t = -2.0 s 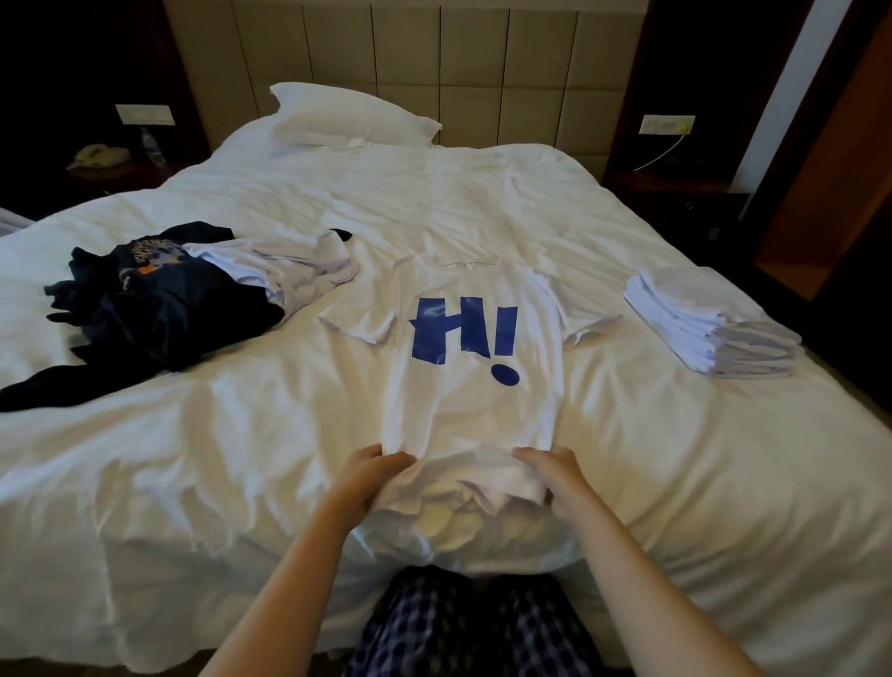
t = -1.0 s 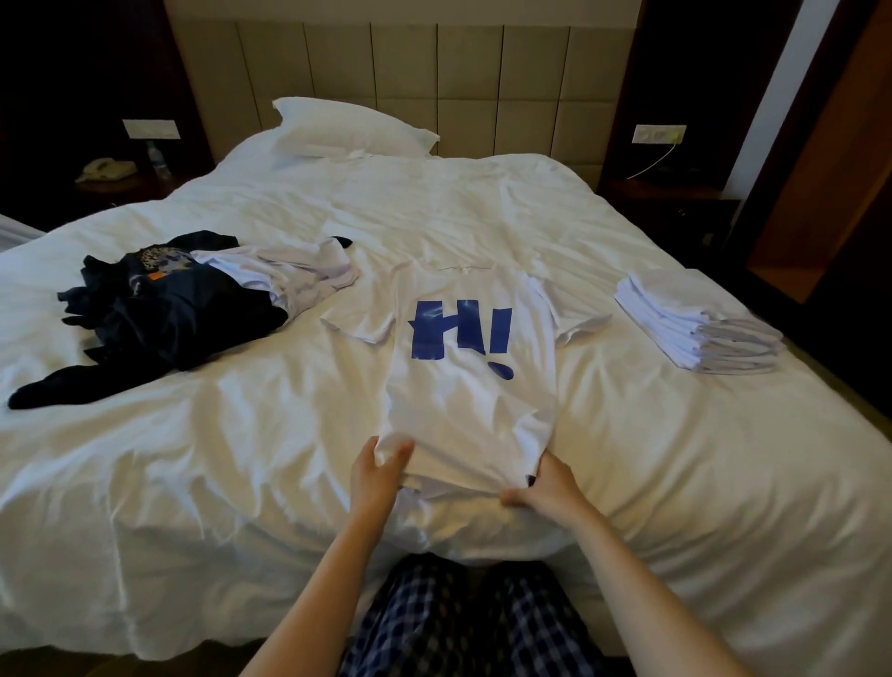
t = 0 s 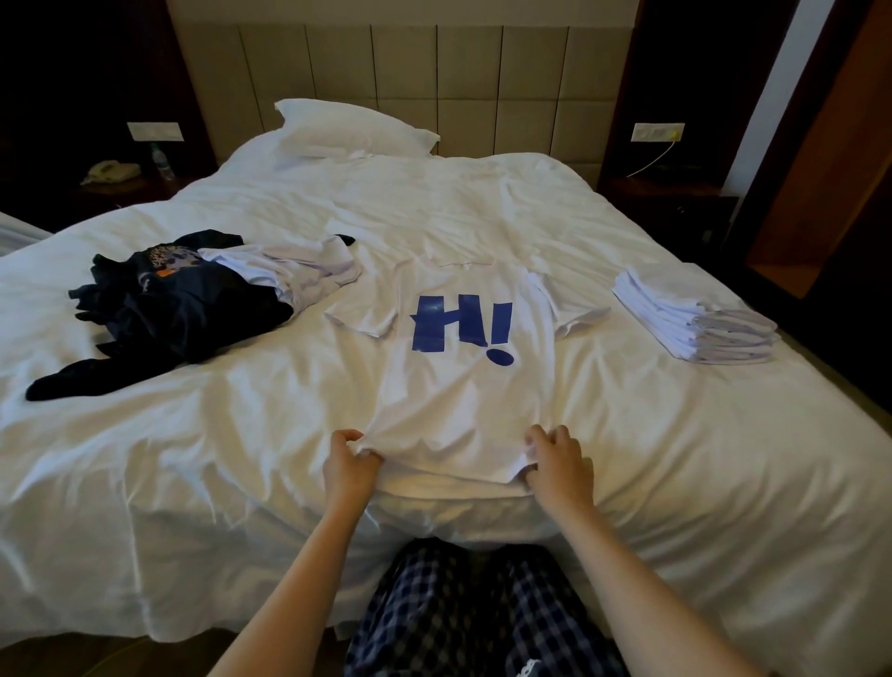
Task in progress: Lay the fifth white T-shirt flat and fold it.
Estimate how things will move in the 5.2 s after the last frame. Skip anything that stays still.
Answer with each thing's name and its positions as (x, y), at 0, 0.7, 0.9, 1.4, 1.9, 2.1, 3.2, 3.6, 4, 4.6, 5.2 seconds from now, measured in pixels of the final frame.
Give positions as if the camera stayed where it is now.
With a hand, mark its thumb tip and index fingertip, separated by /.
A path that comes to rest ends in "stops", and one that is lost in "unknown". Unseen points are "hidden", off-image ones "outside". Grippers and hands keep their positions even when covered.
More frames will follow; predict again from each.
left hand: (369, 447)/(362, 436) (345, 477)/(340, 458) (343, 472)/(341, 449) (330, 485)/(352, 457) (331, 502)/(360, 485) (327, 474)/(352, 466) (348, 320)/(349, 328) (313, 285)/(304, 295) (329, 297)/(308, 312) (314, 301)/(282, 283) (447, 284)/(444, 265)
right hand: (530, 461)/(530, 435) (540, 479)/(564, 440) (558, 455)/(562, 464) (629, 454)/(609, 472) (609, 474)/(628, 480) (608, 467)/(619, 462) (375, 329)/(380, 311) (362, 329)/(360, 333) (352, 329)/(353, 299) (347, 317)/(344, 300) (488, 296)/(489, 287)

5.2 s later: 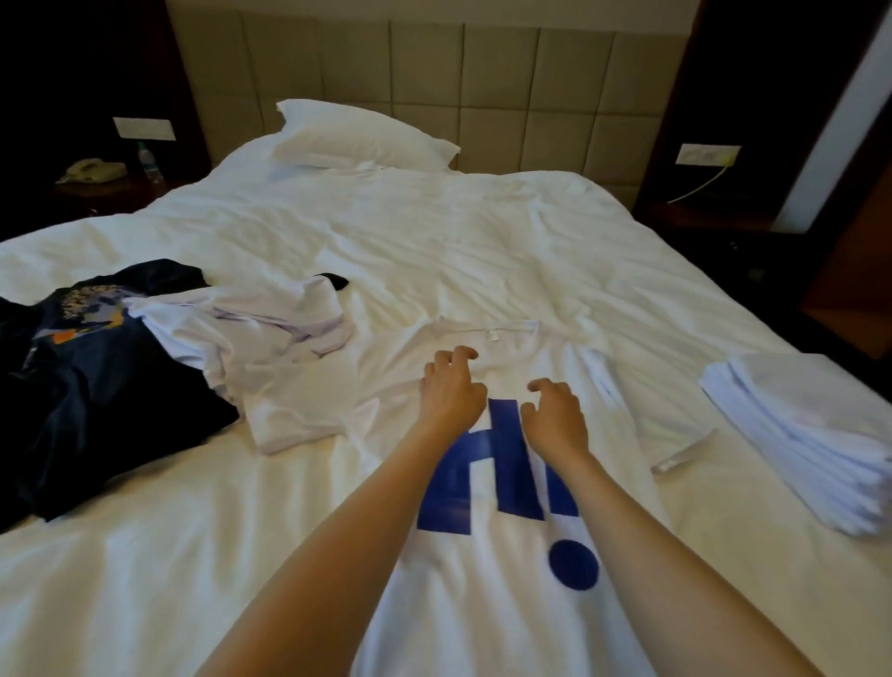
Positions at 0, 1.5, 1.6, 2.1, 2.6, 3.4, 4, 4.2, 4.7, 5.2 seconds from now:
white T-shirt with blue H! print: (495, 523) (479, 519) (483, 532) (483, 532) (485, 527) (507, 531) (536, 540) (545, 534) (552, 522) (555, 529)
left hand: (471, 383)/(469, 349) (633, 412)/(625, 384) (606, 404)/(597, 377) (435, 394)/(419, 378) (302, 421)/(277, 464) (538, 381)/(533, 377) (622, 423)/(621, 414) (667, 406)/(649, 414) (737, 434)/(723, 402) (634, 427)/(631, 394)
right hand: (533, 401)/(532, 381) (666, 395)/(673, 368) (635, 398)/(643, 370) (500, 405)/(501, 376) (430, 417)/(432, 389) (535, 339)/(499, 355) (610, 393)/(608, 394) (667, 373)/(667, 379) (751, 371)/(748, 375) (674, 420)/(669, 387)

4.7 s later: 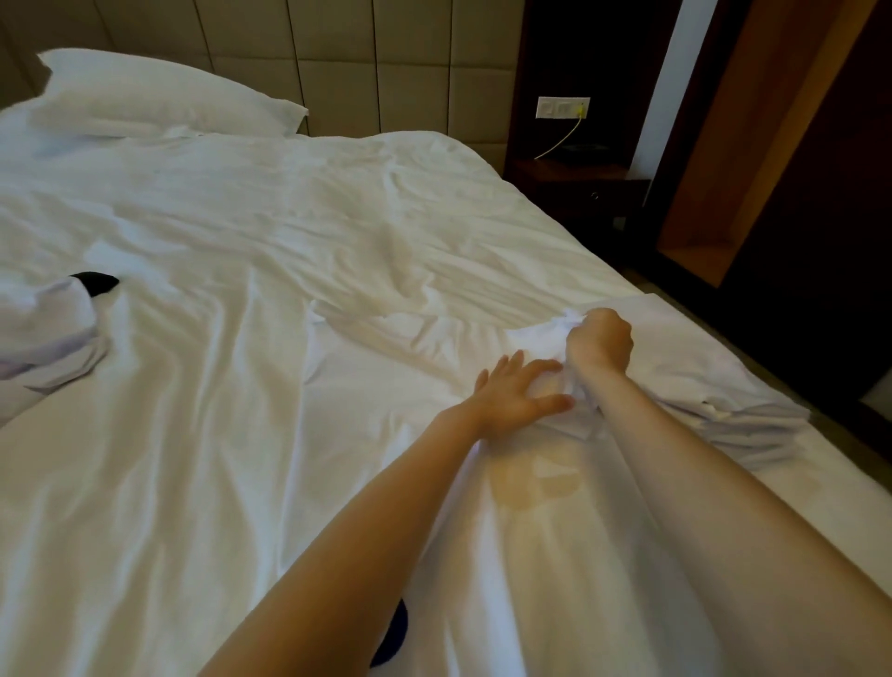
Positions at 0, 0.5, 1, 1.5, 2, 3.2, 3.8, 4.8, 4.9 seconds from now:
white T-shirt with blue H! print: (418, 523) (418, 533) (411, 537) (393, 521) (404, 535) (406, 542) (395, 572) (403, 571) (405, 561)
left hand: (569, 398)/(558, 363) (461, 412)/(460, 371) (367, 513)/(374, 522) outside outside outside outside outside outside
right hand: (582, 323)/(583, 328) (508, 394)/(503, 354) (463, 496)/(450, 463) (350, 654)/outside outside outside outside outside outside

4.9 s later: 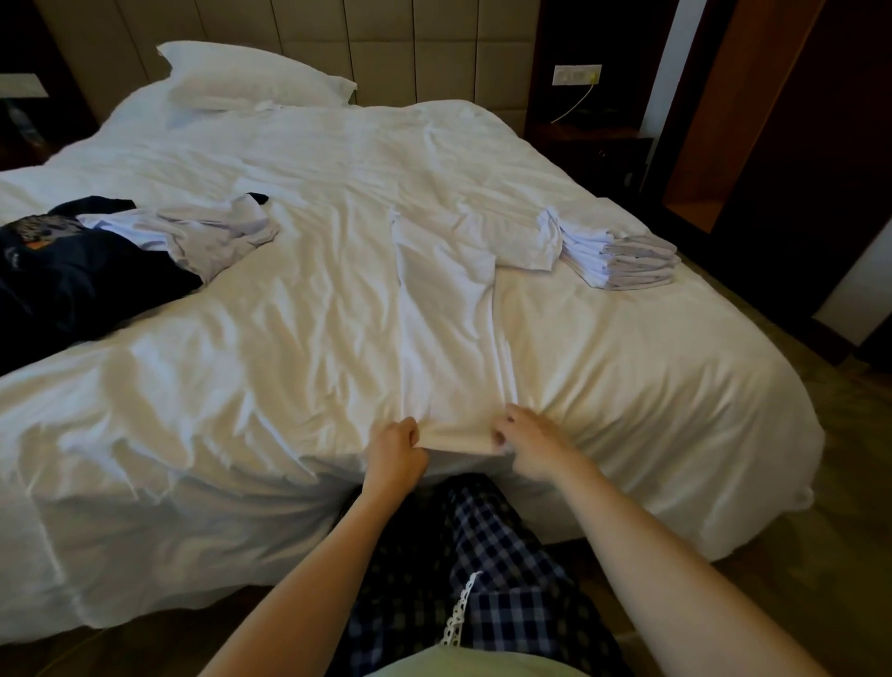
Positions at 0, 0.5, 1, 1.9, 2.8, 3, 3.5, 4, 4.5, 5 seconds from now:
white T-shirt with blue H! print: (452, 321) (453, 320) (456, 316) (455, 321) (452, 325) (451, 326) (449, 318) (451, 309) (450, 309) (441, 230)
left hand: (404, 455)/(409, 445) (407, 405)/(408, 403) (436, 324)/(440, 316) (434, 272)/(425, 257) (436, 250)/(435, 234) (436, 251)/(434, 233) (430, 232)/(423, 212) (442, 214)/(432, 207) (430, 211)/(425, 213) (413, 86)/(411, 94)
right hand: (516, 444)/(499, 437) (529, 380)/(515, 385) (515, 318)/(500, 316) (490, 258)/(497, 242) (452, 246)/(461, 233) (452, 237)/(465, 225) (455, 237)/(459, 229) (472, 235)/(479, 228) (497, 240)/(511, 232) (503, 135)/(529, 140)

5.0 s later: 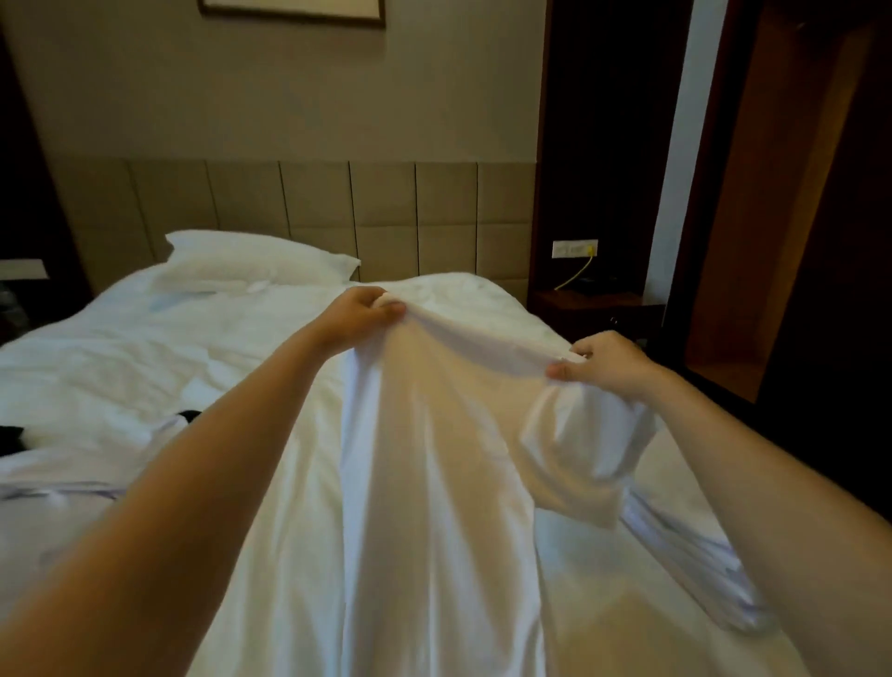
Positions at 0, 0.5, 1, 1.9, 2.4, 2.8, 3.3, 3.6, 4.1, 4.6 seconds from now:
white T-shirt with blue H! print: (443, 530) (405, 434) (352, 336) (130, 383) hidden outside outside (364, 623) (391, 630) (392, 668)
left hand: (401, 307)/(398, 317) outside unknown
right hand: (538, 372)/(580, 380) (621, 44)/(657, 90) outside unknown

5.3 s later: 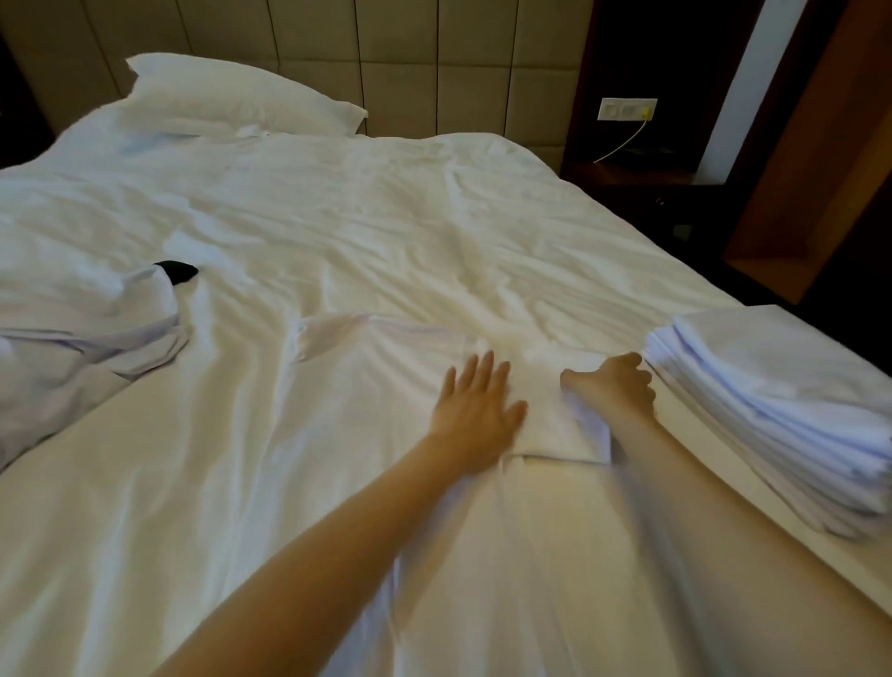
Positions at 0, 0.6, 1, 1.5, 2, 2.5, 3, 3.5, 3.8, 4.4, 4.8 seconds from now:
white T-shirt with blue H! print: (390, 537) (407, 537) (416, 527) (420, 540) (425, 555) (425, 555) (425, 555) (425, 555) (412, 543) (421, 554) (418, 527)
left hand: (515, 396)/(498, 356) (411, 332)/(433, 328) (396, 404)/(395, 370) (407, 402)/(360, 340) (373, 464)/(370, 419) (353, 635)/(348, 550) outside outside outside outside outside
right hand: (565, 377)/(617, 372) (460, 333)/(472, 326) (435, 369)/(433, 337) (411, 426)/(430, 380) (434, 483)/(451, 422) (480, 599)/(487, 527) outside outside outside outside outside

